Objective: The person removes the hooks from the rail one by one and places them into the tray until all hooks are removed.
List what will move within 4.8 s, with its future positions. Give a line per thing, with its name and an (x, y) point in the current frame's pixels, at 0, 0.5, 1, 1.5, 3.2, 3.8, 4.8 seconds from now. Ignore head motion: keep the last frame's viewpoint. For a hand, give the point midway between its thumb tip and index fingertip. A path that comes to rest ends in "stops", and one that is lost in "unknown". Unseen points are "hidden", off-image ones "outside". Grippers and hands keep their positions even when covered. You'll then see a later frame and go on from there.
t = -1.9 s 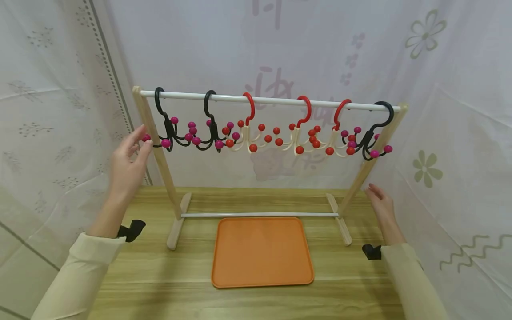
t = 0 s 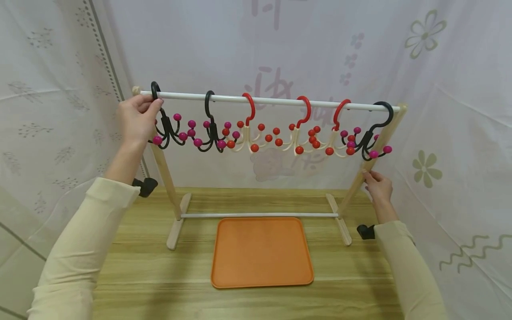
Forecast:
black hook with pink balls: (166, 125) (157, 120) (163, 141) (175, 161) (227, 216) (239, 229) (239, 232)
left hand: (152, 97) (141, 91) (149, 117) (163, 141) (222, 204) (234, 219) (234, 226)

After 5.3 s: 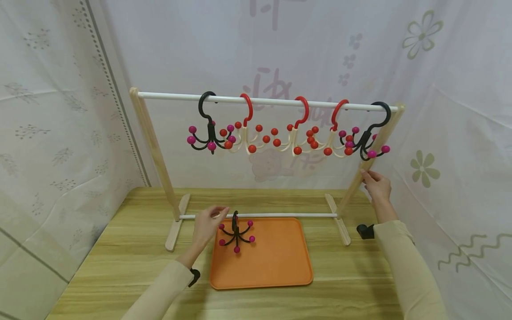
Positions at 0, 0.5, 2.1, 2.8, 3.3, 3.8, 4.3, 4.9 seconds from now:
black hook with pink balls: (211, 131) (211, 131) (210, 131) (205, 123) (195, 135) (207, 158) (227, 178) (254, 196)
left hand: (221, 210) (192, 158) (200, 110) (197, 102) (187, 116) (200, 141) (221, 164) (249, 185)

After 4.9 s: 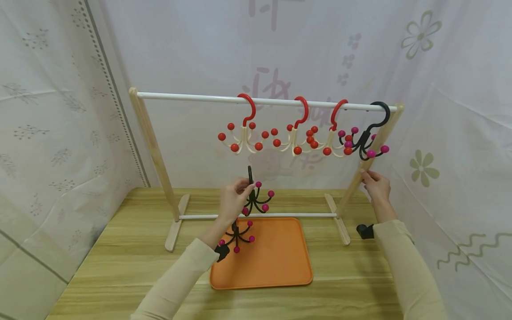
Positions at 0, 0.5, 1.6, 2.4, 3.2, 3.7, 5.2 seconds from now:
black hook with pink balls: (253, 196) (266, 216) (265, 231) stops
left hand: (248, 185) (263, 207) (265, 226) (262, 228) (244, 194) (210, 172) (150, 159)

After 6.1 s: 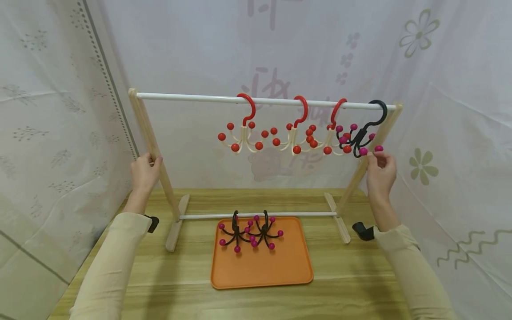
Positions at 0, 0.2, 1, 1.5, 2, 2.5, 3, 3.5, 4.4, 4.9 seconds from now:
red and cream hook with red balls: (243, 132) (243, 132) (243, 132) (243, 132) (243, 132) (244, 132) (247, 132) (247, 125) (269, 167) (279, 187)
right hand: (367, 153) (362, 148) (296, 129) (268, 122) (254, 117) (244, 110) (245, 109) (250, 102) (276, 146) (283, 171)

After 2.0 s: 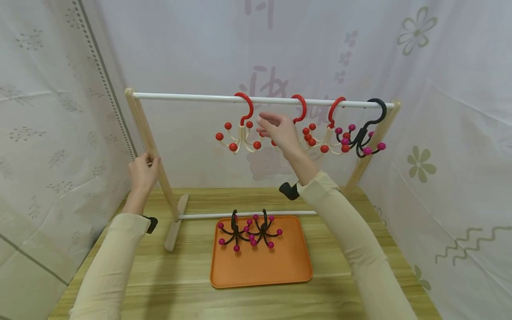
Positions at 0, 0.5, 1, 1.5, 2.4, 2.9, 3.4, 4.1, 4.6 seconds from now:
red and cream hook with red balls: (242, 132) (242, 132) (245, 131) (245, 125) (268, 167) (278, 187) (287, 207) (294, 222) (291, 229)
right hand: (252, 116) (242, 109) (243, 108) (248, 101) (274, 146) (281, 171) (289, 194) (295, 218) (289, 225)

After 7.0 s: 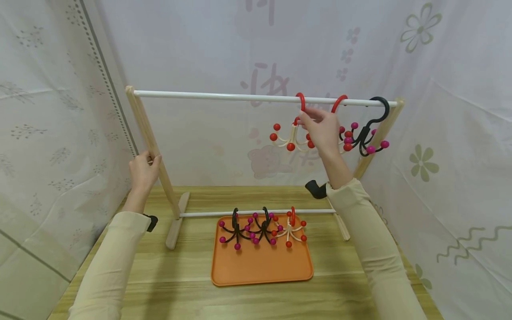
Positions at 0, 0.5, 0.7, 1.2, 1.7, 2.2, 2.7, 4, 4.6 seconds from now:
red and cream hook with red balls: (294, 131) (293, 129) (292, 125) (282, 145) (268, 180) (257, 204) (246, 227) (236, 260) (234, 262)
right hand: (295, 110) (293, 108) (293, 104) (285, 128) (268, 168) (254, 193) (241, 220) (227, 260) (226, 259)

